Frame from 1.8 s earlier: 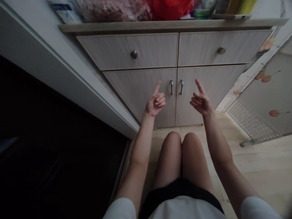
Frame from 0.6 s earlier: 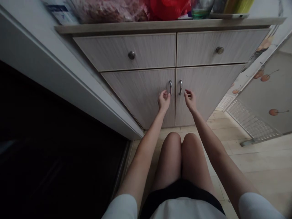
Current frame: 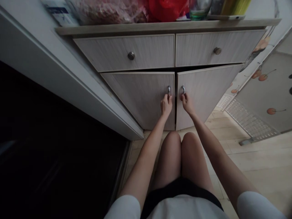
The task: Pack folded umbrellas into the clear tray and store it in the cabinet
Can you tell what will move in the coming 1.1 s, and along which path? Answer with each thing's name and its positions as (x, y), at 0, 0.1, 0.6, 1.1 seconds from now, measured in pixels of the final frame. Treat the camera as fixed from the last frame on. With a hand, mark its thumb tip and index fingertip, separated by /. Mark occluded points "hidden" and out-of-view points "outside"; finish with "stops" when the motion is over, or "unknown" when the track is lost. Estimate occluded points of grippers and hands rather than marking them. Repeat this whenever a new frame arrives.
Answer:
light wood cabinet door: (144, 99) (143, 102) (135, 109) (110, 126)
light wood cabinet door: (204, 95) (206, 98) (217, 102) (241, 113)
left hand: (171, 96)/(171, 98) (170, 101)/(168, 102) (146, 129)/(144, 128) (98, 150)/(97, 152)
right hand: (181, 94)/(180, 97) (184, 98)/(183, 101) (216, 120)/(213, 118) (261, 132)/(255, 135)

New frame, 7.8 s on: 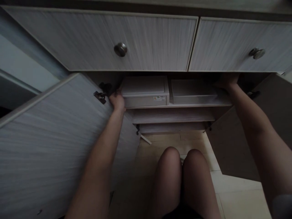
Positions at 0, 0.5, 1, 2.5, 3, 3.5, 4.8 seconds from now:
light wood cabinet door: (59, 152) (59, 152) (59, 152) (59, 152) (76, 150) (120, 131) (145, 106)
light wood cabinet door: (260, 137) (260, 137) (260, 137) (260, 137) hidden hidden (221, 109)
right hand: (210, 81)/(225, 66) (212, 88)/(227, 88) (202, 96)/(202, 92) unknown

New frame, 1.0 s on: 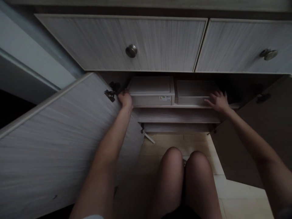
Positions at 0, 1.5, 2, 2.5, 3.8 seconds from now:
light wood cabinet door: (68, 146) (68, 146) (86, 144) (126, 129) (150, 106)
light wood cabinet door: (260, 137) (260, 137) hidden hidden (227, 111)

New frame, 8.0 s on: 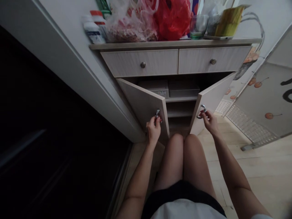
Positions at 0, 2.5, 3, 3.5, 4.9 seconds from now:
light wood cabinet door: (146, 108) (101, 123) stops
light wood cabinet door: (211, 102) (234, 108) stops
clear plastic tray: (183, 89) (184, 87) (185, 87) (186, 86) (180, 125)
left hand: (158, 118)/(159, 119) (169, 87)/(167, 88) unknown
right hand: (202, 113)/(200, 113) (200, 88)/(201, 89) unknown

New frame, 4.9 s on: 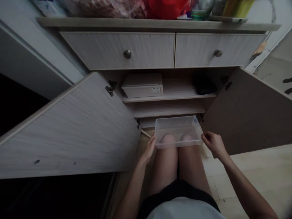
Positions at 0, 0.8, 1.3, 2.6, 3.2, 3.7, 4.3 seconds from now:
black patterned folded umbrella: (199, 85) (197, 84) hidden (176, 123) stops
dark floral folded umbrella: hidden hidden hidden (203, 85) (202, 84) (200, 86) (178, 130)
right hand: (202, 135)/(203, 141) (198, 92)/(202, 87) unknown

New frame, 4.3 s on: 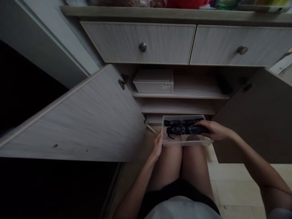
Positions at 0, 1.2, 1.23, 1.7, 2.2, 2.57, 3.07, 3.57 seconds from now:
navy blue folded umbrella: (224, 85) (223, 83) (223, 83) (220, 85) (208, 102) (191, 126) (185, 136) (184, 137)
right hand: (202, 134)/(194, 126) (221, 92)/(227, 88) (221, 92)/(227, 89) (216, 93)/(227, 85) unknown

